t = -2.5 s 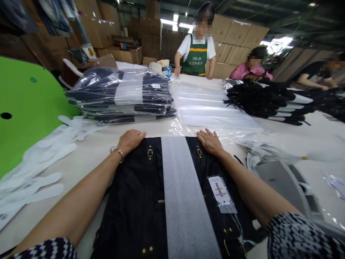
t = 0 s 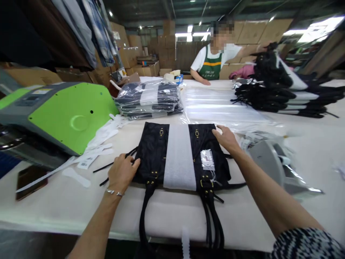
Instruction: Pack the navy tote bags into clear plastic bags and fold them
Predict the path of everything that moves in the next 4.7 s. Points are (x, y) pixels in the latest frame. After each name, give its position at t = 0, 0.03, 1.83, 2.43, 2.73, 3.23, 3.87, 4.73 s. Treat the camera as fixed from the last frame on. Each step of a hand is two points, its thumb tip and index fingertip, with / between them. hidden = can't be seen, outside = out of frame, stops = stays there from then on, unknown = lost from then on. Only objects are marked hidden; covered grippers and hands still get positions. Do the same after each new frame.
navy tote bag with white paper band: (180, 155) (179, 155) (176, 161) (181, 161) (182, 159) (183, 159) (178, 156) (175, 155)
left hand: (140, 158)/(136, 162) (140, 158)/(136, 160) (139, 163)/(136, 158) (142, 149)/(129, 155) (140, 142)/(140, 148) (145, 137)/(147, 139) (135, 161)/(133, 155) (146, 163)/(145, 153)

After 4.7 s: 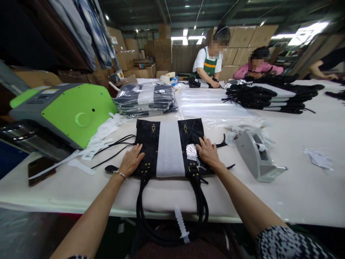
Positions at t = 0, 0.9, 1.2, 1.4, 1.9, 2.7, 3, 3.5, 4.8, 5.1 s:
left hand: (143, 153)/(142, 145) (188, 243)/(190, 237) (173, 246)/(176, 244) (156, 250)/(161, 244) (183, 165)/(186, 164) (175, 142)/(178, 142) (171, 138)/(173, 140) (170, 140)/(173, 140) (185, 152)/(185, 152) (172, 136)/(174, 135)
right hand: (197, 146)/(200, 139) (192, 224)/(191, 232) (191, 222)/(191, 232) (192, 224)/(192, 230) (206, 165)/(205, 168) (189, 136)/(187, 134) (175, 136)/(176, 138) (168, 135)/(169, 137) (189, 147)/(189, 140) (189, 128)/(191, 123)

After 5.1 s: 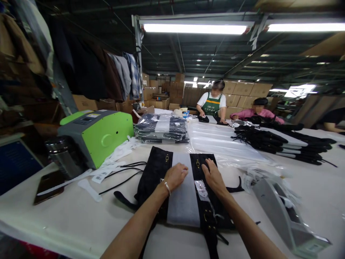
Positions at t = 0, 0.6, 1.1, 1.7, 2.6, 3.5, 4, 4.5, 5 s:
left hand: (187, 171)/(188, 171) (162, 155)/(158, 151) (157, 152)/(155, 149) (154, 175)/(152, 165) (157, 155)/(158, 153) (161, 152)/(159, 149) (165, 155)/(160, 151) (164, 156)/(160, 151) (162, 156)/(159, 151)

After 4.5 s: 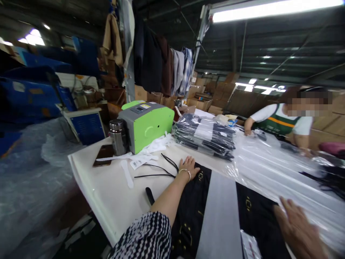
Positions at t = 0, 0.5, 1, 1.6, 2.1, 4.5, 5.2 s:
clear plastic bag: hidden hidden hidden (296, 182) (300, 183) (245, 243) (223, 251)
left hand: (199, 168)/(195, 159) (199, 169)/(196, 160) (225, 175)/(222, 165) (265, 188)/(264, 182) (266, 182)/(262, 177) (244, 122)/(235, 114) outside
right hand: (272, 213)/(273, 197) (247, 236)/(251, 221) (302, 236)/(292, 223) (280, 233)/(278, 223) (282, 233)/(280, 224) outside unknown

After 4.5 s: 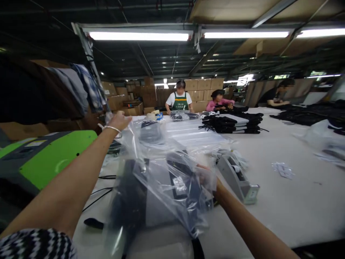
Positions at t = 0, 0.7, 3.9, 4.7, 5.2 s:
clear plastic bag: (159, 183) (161, 200) (159, 218) (164, 108) (156, 137)
left hand: (133, 118)/(128, 115) outside/(181, 252) outside (107, 112)/(106, 114) (129, 153)/(130, 155)
right hand: (198, 167)/(196, 172) outside/(199, 235) (225, 190)/(222, 192) unknown

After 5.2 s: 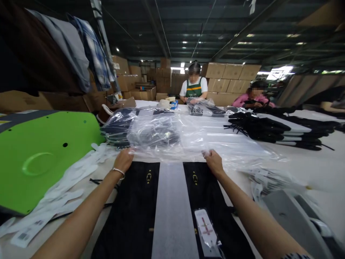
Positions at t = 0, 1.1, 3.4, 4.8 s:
navy tote bag with white paper band: (174, 212) (174, 212) (185, 214) (176, 213)
clear plastic bag: (172, 135) (176, 136) (184, 190) (174, 201)
left hand: (132, 152)/(134, 155) (136, 157)/(132, 162) (115, 247)/(116, 238) (65, 245)/(84, 228)

